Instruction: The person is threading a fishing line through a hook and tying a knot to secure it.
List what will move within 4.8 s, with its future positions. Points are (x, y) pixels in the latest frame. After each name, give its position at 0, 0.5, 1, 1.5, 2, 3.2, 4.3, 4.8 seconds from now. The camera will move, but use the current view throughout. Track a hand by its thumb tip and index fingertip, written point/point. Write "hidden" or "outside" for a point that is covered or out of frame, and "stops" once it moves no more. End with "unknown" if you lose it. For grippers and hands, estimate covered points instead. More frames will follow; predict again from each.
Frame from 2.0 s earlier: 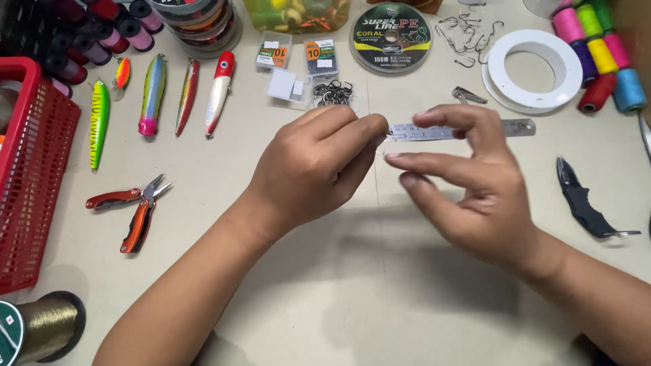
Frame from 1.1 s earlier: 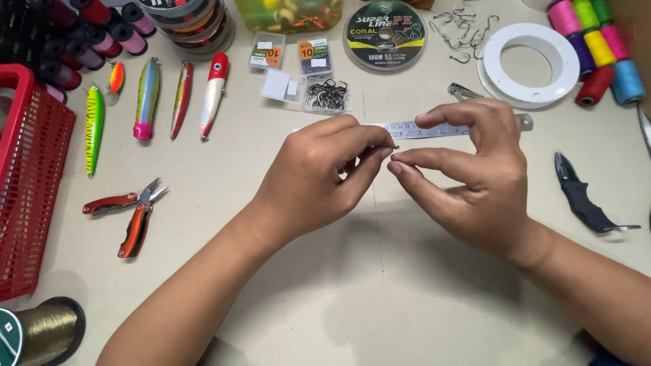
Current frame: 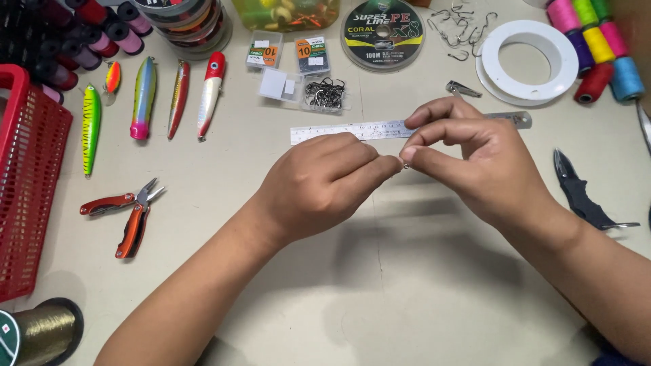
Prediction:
small dark fishing hook: (404, 165) (385, 140) (388, 147) (387, 150) (398, 158) (380, 134) (398, 157) (400, 164)
left hand: (384, 156)/(391, 158) (374, 141)/(377, 140) (376, 146)/(384, 150) (379, 148)/(375, 149) (373, 144)/(388, 154) (369, 136)/(376, 142) (379, 149)/(385, 160) (379, 156)/(391, 159)
right hand: (406, 153)/(406, 156) (418, 128)/(411, 119) (382, 164)/(383, 155) (394, 146)/(399, 150) (403, 143)/(408, 141) (384, 160)/(388, 144) (404, 141)/(407, 139) (403, 154)/(397, 157)

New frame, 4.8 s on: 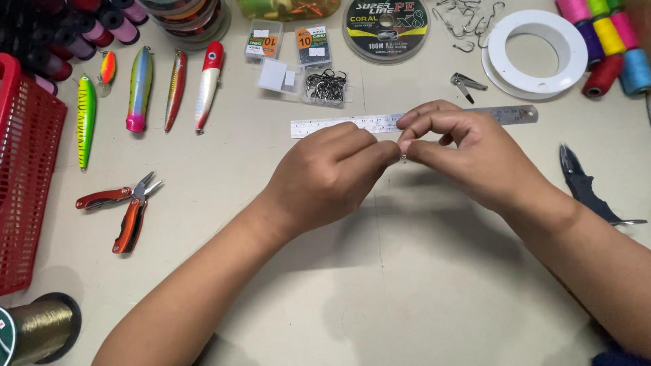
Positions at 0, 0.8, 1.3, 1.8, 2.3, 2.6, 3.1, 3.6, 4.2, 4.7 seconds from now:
small dark fishing hook: (404, 157) (386, 130) (393, 137) (400, 144) (409, 157) (392, 131) (389, 129) (398, 139) (399, 146) (400, 144)
thin clear fishing line: hidden hidden hidden (396, 161) (400, 149) (402, 141) (398, 149) (395, 156) hidden hidden
left hand: (383, 149)/(395, 152) (377, 133)/(381, 136) (382, 139)/(384, 138) (388, 144)/(389, 145) (386, 145)/(399, 153) (383, 132)/(385, 135) (381, 132)/(384, 134) (388, 143)/(388, 139) (384, 139)/(383, 153) (386, 138)/(386, 144)
right hand: (406, 147)/(401, 150) (380, 154)/(396, 146) (401, 138)/(404, 144) (408, 127)/(414, 133) (413, 143)/(410, 146) (416, 127)/(413, 116) (389, 151)/(396, 135) (402, 140)/(406, 146) (404, 140)/(412, 140) (407, 139)/(404, 139)

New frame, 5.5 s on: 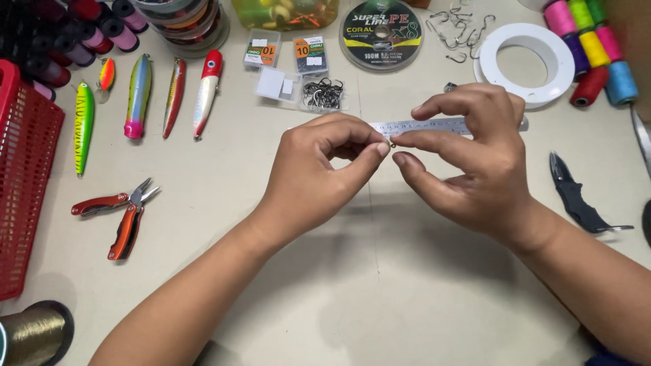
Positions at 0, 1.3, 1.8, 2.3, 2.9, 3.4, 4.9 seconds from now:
small dark fishing hook: (392, 144) (405, 153) (404, 152) (387, 156) stops
thin clear fishing line: hidden hidden hidden (369, 173) (391, 180) hidden (397, 175)
left hand: (382, 146)/(386, 151) (398, 158)/(399, 161) (400, 160)/(397, 157) (388, 170)/(405, 134) (381, 159)/(395, 142) (384, 157)/(394, 139) (387, 157)/(393, 144)
right hand: (396, 147)/(398, 141) (409, 149)/(415, 150) (409, 152)/(413, 154) (400, 152)/(400, 159) (399, 151)/(400, 153) stops

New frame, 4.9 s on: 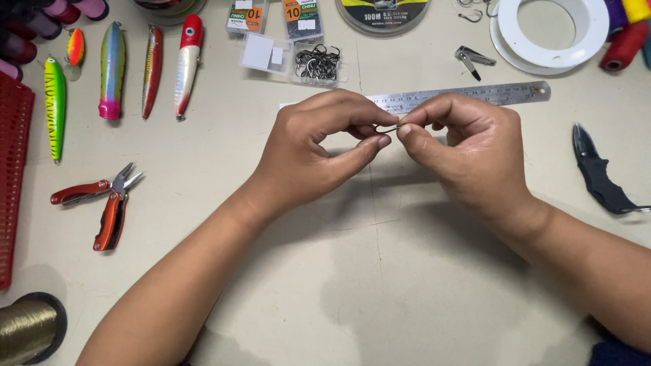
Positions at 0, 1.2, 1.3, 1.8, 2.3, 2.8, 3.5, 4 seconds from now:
small dark fishing hook: (387, 130) (387, 129) (389, 129) (384, 130) (385, 130) (388, 128) (398, 121) (398, 122)

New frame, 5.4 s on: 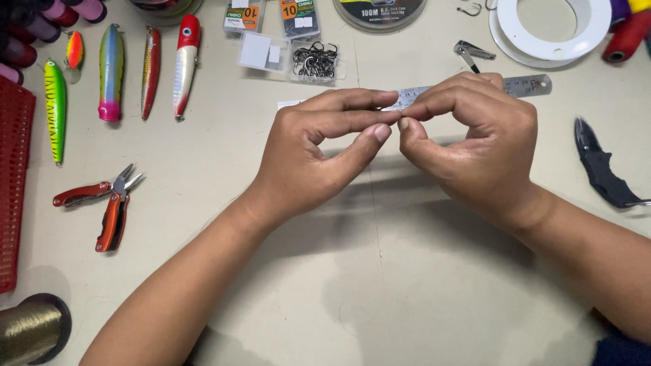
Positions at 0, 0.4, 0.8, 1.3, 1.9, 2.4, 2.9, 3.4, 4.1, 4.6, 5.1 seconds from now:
small dark fishing hook: (392, 110) (393, 107) (399, 116) (392, 128) (390, 129) (390, 128) (392, 123) (394, 124) (396, 121) (390, 124) (385, 113)
thin clear fishing line: hidden hidden hidden (410, 162) (408, 160) (408, 158) (409, 155) (409, 152) (409, 152) (406, 154) (400, 142)
left hand: (387, 131)/(400, 118) (384, 129)/(401, 112) (385, 133)/(399, 113) (382, 134)/(398, 117) (380, 129)/(399, 110) (378, 130)/(397, 118) (381, 129)/(400, 116) (382, 127)/(401, 116) (380, 127)/(399, 119) (385, 134)/(403, 110) (364, 112)/(370, 88)

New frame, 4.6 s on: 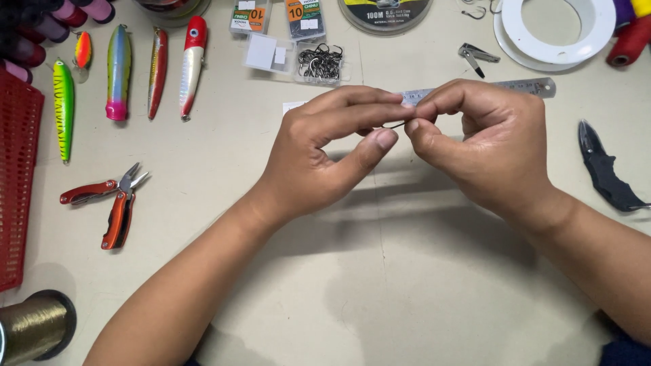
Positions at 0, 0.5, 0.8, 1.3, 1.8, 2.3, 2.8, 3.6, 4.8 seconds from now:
small dark fishing hook: (395, 125) (390, 114) (382, 114) (379, 120) (379, 116) (375, 125) (382, 129) (381, 135) hidden
thin clear fishing line: (411, 155) (404, 143) (399, 161) (389, 168) (394, 176) (223, 183) (225, 170) hidden (228, 169)
left hand: (391, 135)/(408, 112) (370, 113)/(375, 89) (401, 138)/(415, 109) (395, 140)/(396, 152) (394, 148)/(394, 163) (396, 143)/(389, 153) (372, 124)/(376, 110) (371, 118)/(365, 128) (359, 140)/(374, 135)
right hand: (411, 117)/(414, 120) (410, 110)/(410, 114) (405, 117)/(402, 117) (401, 127)/(394, 126) (400, 125)/(397, 115) (400, 129)/(395, 126) (395, 124)/(397, 128) (389, 125)/(395, 134) (387, 137)/(389, 141)

